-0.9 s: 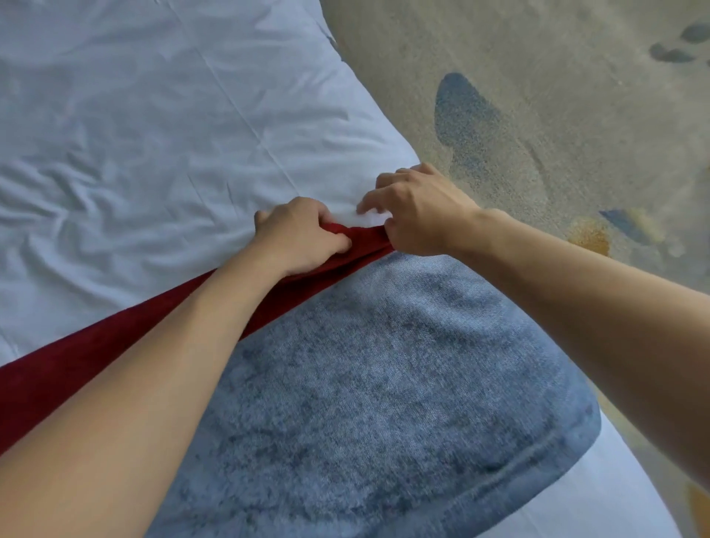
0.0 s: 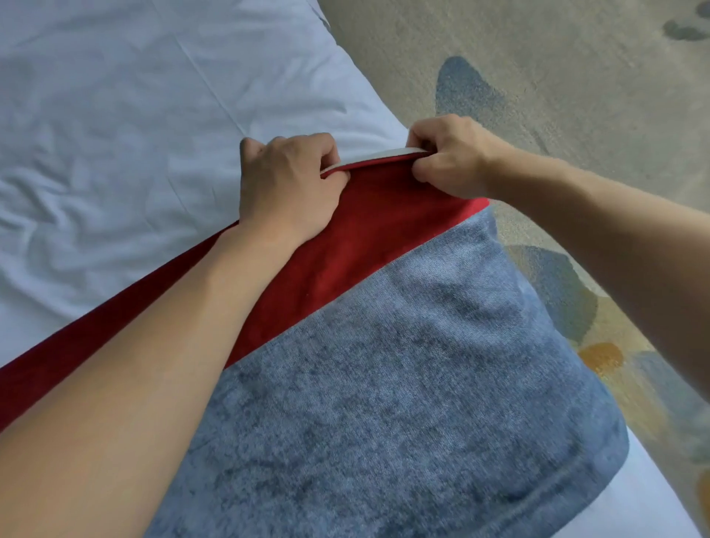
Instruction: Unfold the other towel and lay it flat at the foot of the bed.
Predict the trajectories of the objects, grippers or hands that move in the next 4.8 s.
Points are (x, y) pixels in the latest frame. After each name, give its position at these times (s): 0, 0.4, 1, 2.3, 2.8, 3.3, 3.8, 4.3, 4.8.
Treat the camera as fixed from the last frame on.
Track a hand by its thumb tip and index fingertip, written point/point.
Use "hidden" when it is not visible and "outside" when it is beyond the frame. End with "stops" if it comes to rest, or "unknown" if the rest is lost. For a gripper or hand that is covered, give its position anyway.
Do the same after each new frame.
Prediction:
blue-grey towel with red stripe: (355, 372) (360, 370) (365, 366) (138, 533) outside outside outside outside outside
left hand: (346, 162)/(331, 170) (350, 161)/(338, 165) (379, 186)/(378, 152) outside outside outside outside outside outside
right hand: (424, 167)/(417, 165) (436, 158)/(425, 148) (423, 168)/(417, 179) outside/(209, 504) outside outside outside outside outside

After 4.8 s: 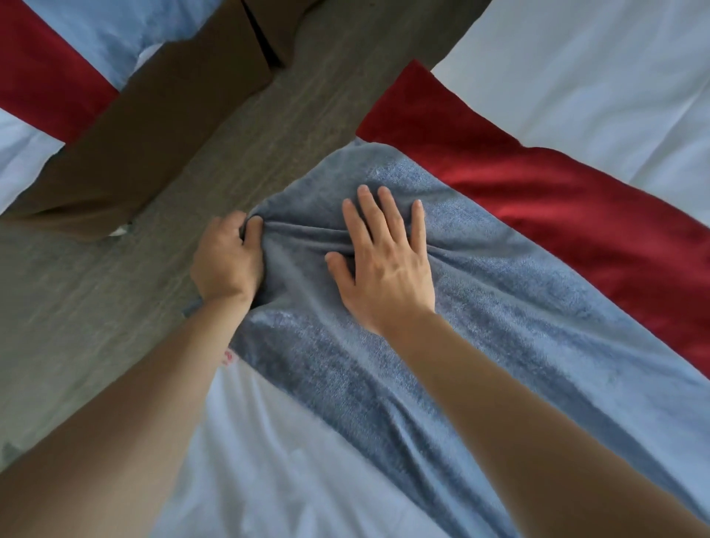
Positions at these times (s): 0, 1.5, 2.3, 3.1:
blue-grey towel with red stripe: (499, 311) (399, 301) (396, 297) (455, 314)
left hand: (252, 218)/(247, 244) (265, 237)/(260, 227) (282, 238)/(287, 241) (396, 173)/(372, 148)
right hand: (335, 247)/(356, 199) (275, 234)/(288, 218) (294, 213)/(297, 204) (415, 153)/(423, 105)

